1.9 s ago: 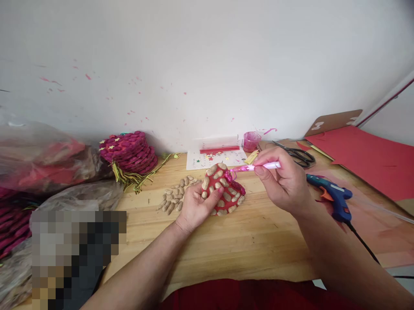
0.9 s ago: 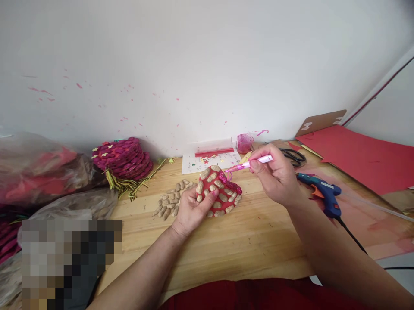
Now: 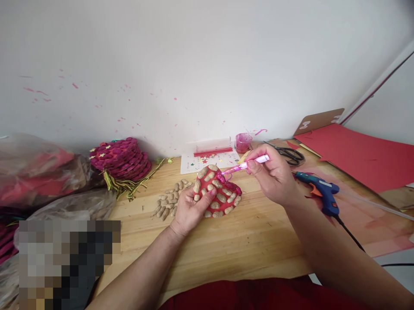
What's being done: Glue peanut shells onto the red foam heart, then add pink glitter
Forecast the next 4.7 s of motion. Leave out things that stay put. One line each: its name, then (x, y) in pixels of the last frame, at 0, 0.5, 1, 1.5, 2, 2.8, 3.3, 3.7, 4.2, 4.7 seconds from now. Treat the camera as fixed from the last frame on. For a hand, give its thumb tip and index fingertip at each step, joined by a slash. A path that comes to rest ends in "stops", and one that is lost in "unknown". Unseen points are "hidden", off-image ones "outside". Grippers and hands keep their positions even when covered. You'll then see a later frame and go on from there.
red foam heart with peanut shells: (217, 191) (218, 192) (217, 191) (217, 191) (216, 192) (214, 196) (213, 197) (212, 199) (212, 198) (217, 200)
white and pink glitter brush: (245, 164) (248, 163) (244, 166) (245, 166) (243, 167) (243, 169) (244, 168) (243, 168) (248, 160) (263, 133)
left hand: (217, 192)/(217, 193) (217, 192)/(216, 193) (217, 192)/(216, 192) (215, 190)/(215, 188) (212, 186)/(212, 184) (206, 181)/(199, 167) (209, 183)/(202, 174) (210, 184)/(202, 174) (209, 182)/(203, 174) (216, 186)/(207, 177)
right hand: (249, 161)/(250, 163) (250, 162)/(250, 162) (247, 163)/(247, 164) (248, 164)/(249, 164) (246, 162)/(248, 165) (245, 161)/(247, 166) (247, 160)/(249, 163) (247, 160)/(248, 165) (254, 152)/(255, 155) (267, 126)/(268, 130)

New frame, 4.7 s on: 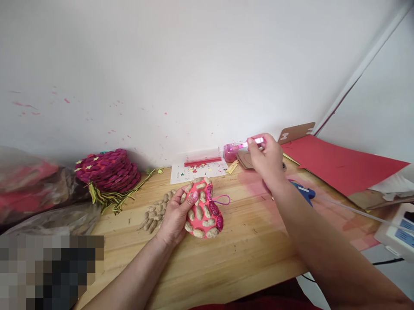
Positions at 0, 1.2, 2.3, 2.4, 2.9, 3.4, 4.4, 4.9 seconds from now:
white and pink glitter brush: (245, 145) (234, 145) (224, 178) (223, 178) (224, 176) stops
right hand: (247, 138)/(248, 141) (232, 143)/(234, 146) (224, 171)/(227, 174) (224, 171)/(226, 174) (227, 169)/(229, 172) (226, 170)/(229, 173) (226, 171)/(230, 172) (227, 168)/(230, 171)

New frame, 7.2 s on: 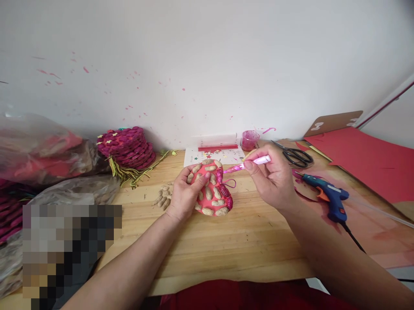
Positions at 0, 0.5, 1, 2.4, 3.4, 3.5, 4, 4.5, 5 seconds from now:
white and pink glitter brush: (245, 165) (243, 167) (246, 166) (246, 167) (238, 176) (237, 178) (243, 168) (247, 164) (260, 149)
right hand: (245, 163)/(249, 163) (246, 162)/(248, 163) (247, 162)/(249, 163) (247, 163)/(250, 164) (234, 175)/(237, 179) (235, 176)/(238, 180) (240, 168)/(243, 170) (245, 164)/(249, 164) (264, 141)/(267, 145)

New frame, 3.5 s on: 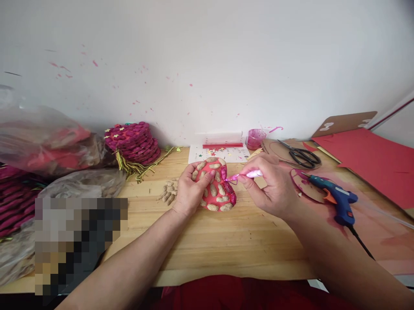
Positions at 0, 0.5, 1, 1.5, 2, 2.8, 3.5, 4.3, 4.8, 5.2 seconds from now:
red foam heart with peanut shells: (215, 184) (216, 184) (215, 184) (219, 186) (218, 185) (220, 187) (218, 186) (221, 196) (232, 179) (226, 176)
white and pink glitter brush: (245, 176) (250, 167) (254, 162) (268, 147) (266, 147) (273, 148) (258, 131) (255, 130) (261, 125) (268, 128)
left hand: (216, 170)/(206, 164) (220, 175)/(208, 165) (220, 174)/(208, 164) (219, 174)/(210, 165) (223, 177)/(213, 168) (222, 180)/(215, 170) (220, 176)/(207, 172) (219, 183)/(204, 179) (238, 170)/(225, 164) (230, 171)/(215, 159)
right hand: (242, 174)/(245, 178) (248, 167)/(251, 168) (253, 162)/(257, 162) (273, 140)/(275, 144) (272, 140)/(272, 145) (276, 142)/(278, 147) (254, 131)/(256, 132) (249, 132)/(251, 133) (257, 126)/(260, 130) (276, 115)/(272, 128)

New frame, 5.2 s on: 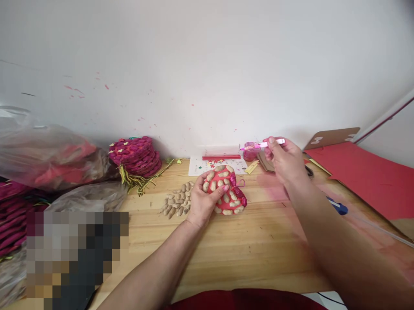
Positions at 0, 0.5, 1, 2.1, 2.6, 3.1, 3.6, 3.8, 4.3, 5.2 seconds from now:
red foam heart with peanut shells: (224, 190) (225, 190) (226, 191) (224, 188) (224, 188) (227, 190) (226, 196) (226, 198) (226, 199) (225, 205)
white and pink glitter brush: (262, 145) (263, 168) (262, 171) (266, 167) (267, 167) (270, 164) (270, 164) (269, 164) stops
left hand: (229, 186)/(214, 172) (232, 188)/(224, 182) (233, 190)/(226, 186) (229, 189)/(223, 186) (230, 190)/(224, 187) (231, 190)/(221, 180) (228, 190)/(218, 181) stops
right hand: (269, 134)/(266, 145) (263, 168)/(263, 164) (261, 170)/(263, 169) (265, 167)/(266, 164) (269, 165)/(270, 164) (273, 156)/(273, 160) (276, 156)/(274, 160) (276, 156)/(274, 161) (278, 156)/(276, 162) (277, 158)/(276, 164)

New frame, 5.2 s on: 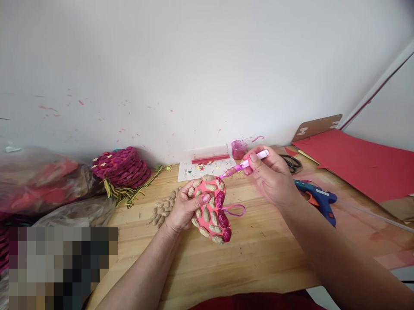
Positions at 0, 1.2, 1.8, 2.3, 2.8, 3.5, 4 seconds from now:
right hand: (250, 154)/(252, 160) (250, 156)/(249, 161) (249, 163)/(249, 166) (249, 160)/(251, 165) (247, 160)/(248, 164) stops

